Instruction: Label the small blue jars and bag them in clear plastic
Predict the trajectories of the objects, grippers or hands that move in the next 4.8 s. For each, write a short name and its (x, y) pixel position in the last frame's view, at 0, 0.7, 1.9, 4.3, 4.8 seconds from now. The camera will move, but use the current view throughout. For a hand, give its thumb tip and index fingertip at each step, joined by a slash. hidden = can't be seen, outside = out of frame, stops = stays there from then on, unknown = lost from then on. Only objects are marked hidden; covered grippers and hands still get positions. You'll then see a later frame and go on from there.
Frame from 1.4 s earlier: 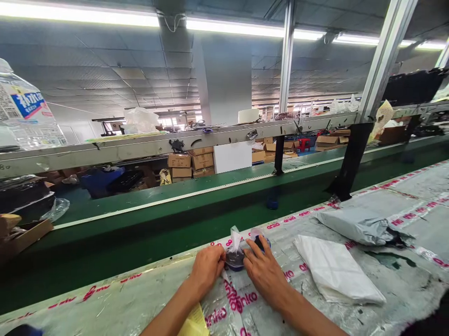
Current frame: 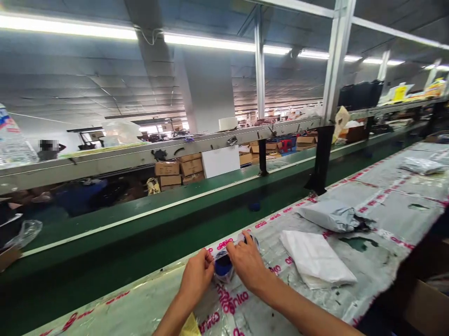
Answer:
small blue jar with black lid: (223, 267) (221, 273) (222, 278) (250, 249) (250, 249)
small blue jar with black lid: (255, 205) (255, 205) (255, 205) (255, 205) (230, 222)
small clear plastic bag: (224, 263) (220, 270) (219, 279) (247, 244) (247, 249)
left hand: (211, 263)/(213, 265) (207, 266)/(212, 275) (207, 268)/(211, 274) unknown
right hand: (232, 250)/(230, 253) (224, 278)/(224, 284) (228, 285)/(226, 278) (259, 226)/(260, 228) (234, 209)/(235, 204)

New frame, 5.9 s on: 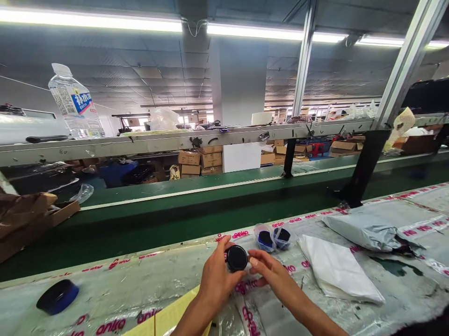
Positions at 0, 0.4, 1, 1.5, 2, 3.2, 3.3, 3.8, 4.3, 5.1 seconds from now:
small blue jar with black lid: (236, 259) (238, 265) (239, 267) (243, 267) (242, 266) (243, 265) (243, 265) (243, 265) (243, 265) (247, 266)
yellow label sheet: (196, 313) (196, 313) (192, 331) (205, 329) (208, 322) (216, 327) (217, 328) (215, 333) (194, 303) (194, 303)
left hand: (241, 273)/(231, 237) (232, 282)/(236, 243) (195, 331)/(197, 285) (208, 306)/(216, 299) (214, 293)/(214, 278) (222, 305)/(225, 288) (222, 306)/(226, 288) (216, 313)/(226, 295) (232, 288)/(234, 257) (248, 278)/(246, 255)
right hand: (252, 258)/(246, 254) (248, 275)/(242, 245) (241, 276)/(235, 253) (240, 273)/(241, 253) (241, 276)/(237, 249) (235, 301)/(236, 311) (234, 300)/(235, 311) (239, 287)/(241, 297) (259, 261)/(257, 265) (251, 261)/(254, 273)

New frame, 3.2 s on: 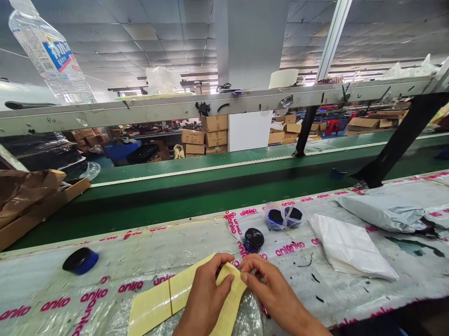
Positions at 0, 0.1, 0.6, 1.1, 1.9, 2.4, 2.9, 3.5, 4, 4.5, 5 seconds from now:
yellow label sheet: (229, 297) (229, 298) (227, 301) (205, 274) stops
left hand: (232, 275)/(235, 261) (233, 276)/(235, 260) (226, 282)/(235, 266) (241, 260)/(244, 233) (257, 251)/(254, 231) (255, 252)/(254, 227) (253, 254)/(254, 226) stops
right hand: (246, 272)/(246, 281) (245, 272)/(245, 281) (250, 261)/(251, 269) (270, 237)/(267, 240) (262, 237)/(264, 248) (261, 240)/(263, 249) (262, 240)/(261, 249) (261, 241)/(260, 246) (262, 240)/(261, 246) (262, 241)/(262, 236) (259, 236)/(260, 235)

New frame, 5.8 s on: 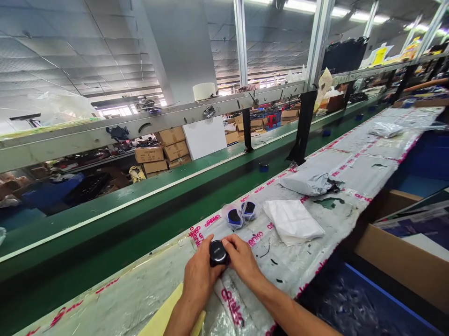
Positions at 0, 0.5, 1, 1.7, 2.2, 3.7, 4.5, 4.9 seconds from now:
small clear plastic bag: hidden hidden (287, 222) (286, 224) (287, 224) (208, 215) (215, 242) (217, 249)
left hand: (217, 264)/(212, 236) (210, 272)/(207, 252) (246, 327)/(240, 305) (234, 282)/(229, 265) (213, 260)/(210, 257) (190, 230)/(193, 232) (200, 261)/(206, 262) (201, 260)/(204, 261)
right hand: (224, 241)/(220, 245) (281, 234)/(278, 222) (295, 238)/(294, 236) (295, 227)/(297, 229) (298, 218)/(299, 217) (214, 221)/(212, 223) (230, 253)/(227, 259) (232, 255)/(229, 260)

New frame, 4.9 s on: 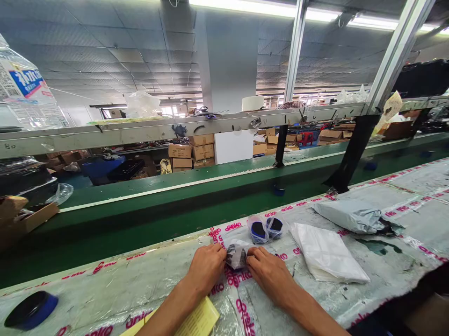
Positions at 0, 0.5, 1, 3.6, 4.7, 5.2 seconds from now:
small blue jar with black lid: (236, 258) (236, 259) (232, 247) hidden (277, 224) (277, 224)
small blue jar with black lid: (278, 190) (278, 190) (278, 190) (229, 207) (202, 259) (204, 259)
small clear plastic bag: (237, 254) (236, 256) (232, 245) hidden (275, 220) (275, 220)
left hand: (220, 259)/(223, 261) (220, 262)/(225, 267) (216, 235)/(218, 243) (193, 264)/(192, 252) (190, 324)/(188, 284) (193, 314)/(192, 314)
right hand: (252, 264)/(248, 268) (251, 269)/(246, 277) (249, 234)/(247, 238) (239, 213)/(228, 194) (196, 258)/(207, 249) (215, 299)/(212, 298)

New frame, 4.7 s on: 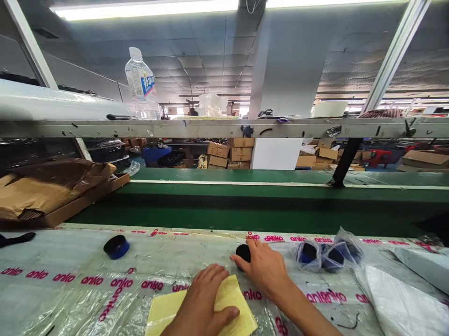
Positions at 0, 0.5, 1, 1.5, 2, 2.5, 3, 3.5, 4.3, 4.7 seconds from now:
yellow label sheet: (234, 307) (235, 317) (234, 315) (233, 315) (235, 317) (235, 329) (237, 329) (225, 321) (220, 302) (220, 302)
left hand: (231, 311)/(230, 273) (235, 303)/(233, 303) (240, 292)/(233, 304) (240, 296)/(233, 305) (240, 302)/(234, 309) (242, 302)/(235, 309) (243, 304)/(236, 309) (228, 296)/(227, 295) (253, 297)/(253, 308) (251, 304)/(255, 316)
right hand: (237, 252)/(247, 248) (257, 299)/(251, 297) (253, 308)/(246, 298) (254, 309)/(251, 308) (259, 315)/(254, 319) (258, 307)/(260, 317) (261, 310)/(263, 322) (266, 298)/(265, 312) (254, 289)/(254, 302) (256, 291)/(258, 305)

